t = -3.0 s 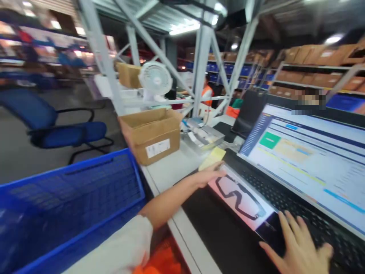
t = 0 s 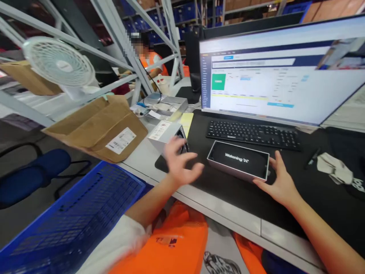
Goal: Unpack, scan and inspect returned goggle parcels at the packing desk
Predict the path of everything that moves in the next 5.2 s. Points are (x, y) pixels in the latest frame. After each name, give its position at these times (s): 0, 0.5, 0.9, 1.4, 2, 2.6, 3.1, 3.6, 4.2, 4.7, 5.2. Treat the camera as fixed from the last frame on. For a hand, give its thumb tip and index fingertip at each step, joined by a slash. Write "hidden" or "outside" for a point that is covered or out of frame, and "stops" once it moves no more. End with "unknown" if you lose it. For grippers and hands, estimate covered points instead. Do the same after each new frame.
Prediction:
silver inner box tray: (237, 164) (235, 164) (242, 164) (243, 157) (245, 154) (247, 153) (247, 157) (248, 154) (246, 154) (243, 147) (242, 146)
black Wakening goggle case: (238, 158) (239, 159) (230, 152) (235, 167) (240, 182) (237, 179) (242, 182) (242, 180) (241, 179) (229, 189) (238, 179)
small clear accessory packet: hidden hidden (252, 162) (252, 162) (252, 162) (257, 167) (261, 171) (262, 170) (250, 158) hidden hidden
left hand: (208, 161)/(201, 152) (267, 185)/(262, 173) (226, 159)/(225, 138) unknown
right hand: (255, 176)/(278, 150) (252, 181)/(273, 152) (256, 180)/(269, 154) (260, 176)/(268, 160) (264, 164)/(264, 151) (256, 159)/(246, 152) (278, 171)/(271, 170) (281, 176)/(265, 158) (266, 168)/(264, 157) (266, 147)/(268, 137) (256, 197)/(250, 181)

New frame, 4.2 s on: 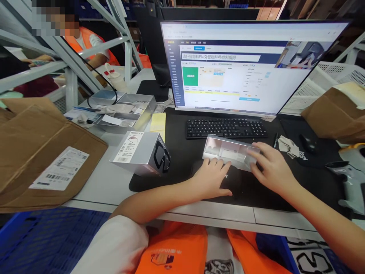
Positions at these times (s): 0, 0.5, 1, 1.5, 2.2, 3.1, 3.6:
silver inner box tray: (231, 153) (224, 144) (226, 147) stops
black Wakening goggle case: (231, 179) (223, 194) (228, 180) (217, 179) (220, 176) (210, 183) (221, 166)
left hand: (232, 193)/(229, 163) (213, 205)/(218, 190) (216, 194)/(219, 168) (204, 178)/(209, 162) (205, 183)/(204, 189) (211, 187)/(202, 186) (206, 183)/(202, 184)
right hand: (250, 162)/(247, 153) (244, 141)/(243, 131) (247, 192)/(237, 177) (212, 193)/(210, 169) (223, 188)/(223, 164) (212, 182)/(216, 187) (252, 169)/(248, 174)

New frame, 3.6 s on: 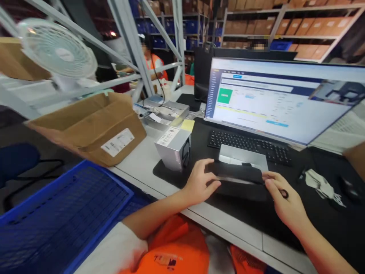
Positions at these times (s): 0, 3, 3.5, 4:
black Wakening goggle case: (237, 175) (253, 197) (249, 150) (255, 158)
grey pouch with blue drawstring: hidden hidden (360, 196) (306, 190)
left hand: (220, 185)/(215, 186) (239, 219)/(227, 209) (249, 160)/(235, 156) (273, 179)/(274, 161)

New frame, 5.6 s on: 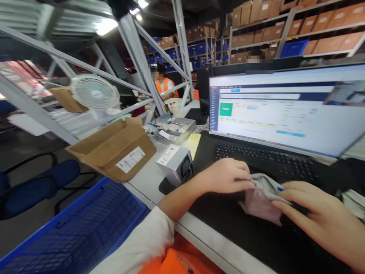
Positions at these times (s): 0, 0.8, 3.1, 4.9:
grey pouch with blue drawstring: (263, 198) (264, 194) (267, 171) (284, 179)
white protective wrap bag: hidden hidden outside (276, 167)
left hand: (254, 188)/(247, 186) (264, 194)/(274, 199) (270, 193)/(252, 183) (229, 143)/(236, 150)
right hand: (277, 204)/(276, 200) (272, 184)/(274, 187) outside unknown

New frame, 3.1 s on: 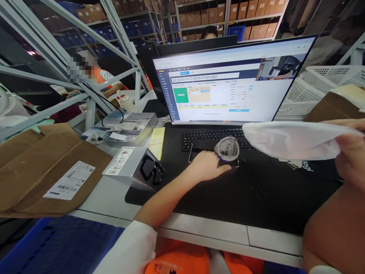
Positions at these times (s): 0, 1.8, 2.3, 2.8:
grey pouch with blue drawstring: (228, 149) (238, 153) stops
white protective wrap bag: (294, 140) (230, 144) (221, 147) (224, 154)
goggles with orange lens: (302, 140) hidden hidden (273, 132)
left hand: (231, 167)/(218, 163) (188, 132)/(197, 138) (193, 142)/(199, 143) (226, 162)/(217, 153)

